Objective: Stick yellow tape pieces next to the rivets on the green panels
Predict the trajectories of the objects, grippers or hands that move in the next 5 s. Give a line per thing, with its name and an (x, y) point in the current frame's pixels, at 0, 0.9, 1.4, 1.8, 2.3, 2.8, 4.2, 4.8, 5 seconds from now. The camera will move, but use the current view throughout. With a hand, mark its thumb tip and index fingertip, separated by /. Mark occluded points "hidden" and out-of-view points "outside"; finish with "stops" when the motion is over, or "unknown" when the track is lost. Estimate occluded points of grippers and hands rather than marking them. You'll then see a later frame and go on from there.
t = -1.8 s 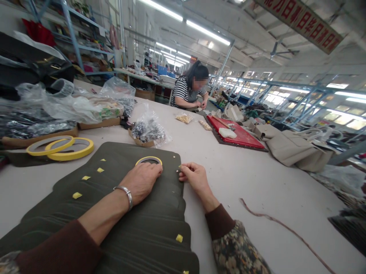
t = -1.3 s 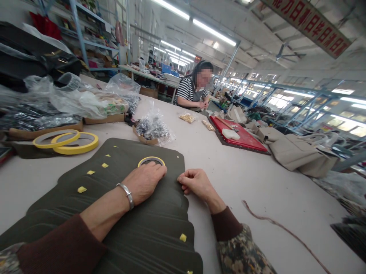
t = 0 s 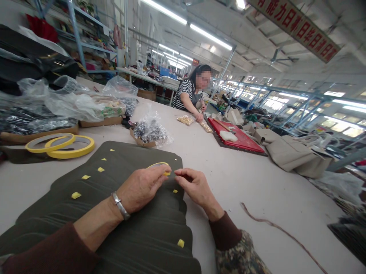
yellow tape roll: (158, 170) (157, 170) (149, 170) (149, 170) (148, 170) (157, 172) (141, 155) (141, 161) (141, 161)
left hand: (166, 177)/(172, 170) (166, 178)/(165, 185) (162, 180)/(162, 185) (162, 179)/(162, 184) (162, 180)/(162, 185) (167, 177)/(171, 167) (148, 164)/(149, 170) (149, 171)/(150, 176) (149, 171)/(150, 176)
right hand: (177, 178)/(173, 176) (174, 176)/(173, 178) (178, 176)/(176, 179) (177, 175)/(176, 172) (176, 176)/(174, 179) (176, 177)/(172, 171) (181, 168)/(181, 170) (172, 172)/(171, 175) (172, 174)/(171, 175)

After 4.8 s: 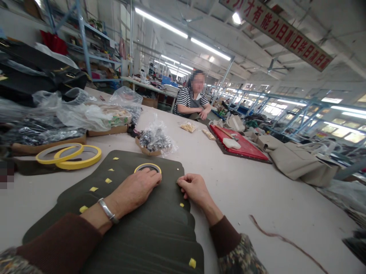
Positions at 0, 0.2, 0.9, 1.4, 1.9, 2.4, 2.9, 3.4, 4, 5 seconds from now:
yellow tape roll: (148, 171) (148, 171) (151, 172) (152, 167) (160, 171) (158, 174) (162, 175) (158, 174) (158, 174) (162, 177)
left hand: (156, 181)/(157, 187) (156, 182)/(157, 187) (162, 180)/(160, 185) (161, 176)/(161, 181) (167, 177)/(172, 172) (167, 179)/(170, 175) (171, 180)/(169, 184) (169, 183)/(169, 187) (171, 181)/(170, 186) (172, 181)/(175, 176)
right hand: (179, 183)/(177, 185) (179, 184)/(177, 185) (178, 184)/(176, 187) (183, 177)/(179, 175) (178, 178)/(174, 174) (175, 180)/(171, 181) (179, 176)/(179, 178) (181, 182)/(181, 185) (182, 180)/(182, 182) (178, 181)/(173, 182)

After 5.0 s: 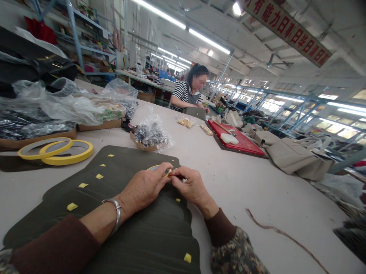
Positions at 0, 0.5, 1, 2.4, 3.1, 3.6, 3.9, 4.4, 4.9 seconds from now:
yellow tape roll: (158, 172) (158, 168) (152, 168) (155, 169) (151, 164) (151, 170) (151, 170) (149, 170) (153, 167)
small yellow tape piece: hidden hidden hidden hidden (164, 165) (174, 161) (173, 160) hidden hidden
left hand: (168, 176)/(171, 171) (167, 174)/(165, 178) (164, 178)/(164, 180) (165, 173)/(168, 165) (161, 167)/(160, 173) (164, 179)/(163, 182) (163, 179)/(163, 182) (162, 176)/(163, 179) (163, 171)/(168, 161)
right hand: (174, 177)/(169, 178) (177, 169)/(176, 170) (177, 170)/(176, 172) (169, 172)/(165, 173) (167, 167)/(167, 168) (174, 161)/(174, 164) (173, 163)/(173, 165) (174, 162)/(173, 165) (171, 162)/(170, 160)

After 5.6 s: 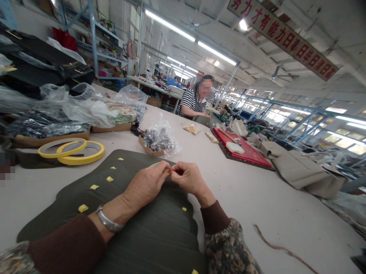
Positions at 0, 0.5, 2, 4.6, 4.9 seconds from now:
yellow tape roll: (158, 170) (162, 169) (158, 174) outside outside
fanned batch of green panels: (127, 213) (127, 213) (127, 213) (106, 262) outside
left hand: (168, 173)/(169, 171) (171, 173)/(170, 176) (169, 187)/(169, 193) unknown
right hand: (173, 173)/(170, 175) (187, 169)/(184, 171) (180, 186)/(179, 189) (138, 218)/(137, 223) (120, 273)/outside

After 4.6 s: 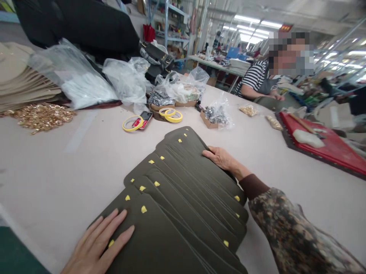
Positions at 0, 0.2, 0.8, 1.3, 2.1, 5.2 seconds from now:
thick stack of green panels: (157, 240) (163, 260) outside outside outside outside
fanned batch of green panels: (186, 166) (183, 179) (175, 219) stops
left hand: outside/(131, 231) outside/(132, 229) outside/(135, 228) outside/(108, 252) outside unknown
right hand: (203, 152)/(200, 156) (197, 166)/(197, 172) outside/(183, 257) outside outside outside

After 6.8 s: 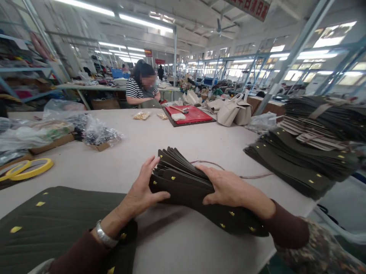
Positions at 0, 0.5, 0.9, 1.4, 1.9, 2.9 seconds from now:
left hand: (168, 194)/(160, 161) (182, 192)/(187, 175) (175, 195)/(183, 191) (178, 189)/(189, 179) (181, 184)/(190, 176) (186, 188)/(190, 183)
right hand: (205, 204)/(193, 167) (202, 204)/(193, 169) (200, 182)/(193, 168) (201, 193)/(195, 167) (203, 175)/(196, 161) (202, 181)/(194, 162)

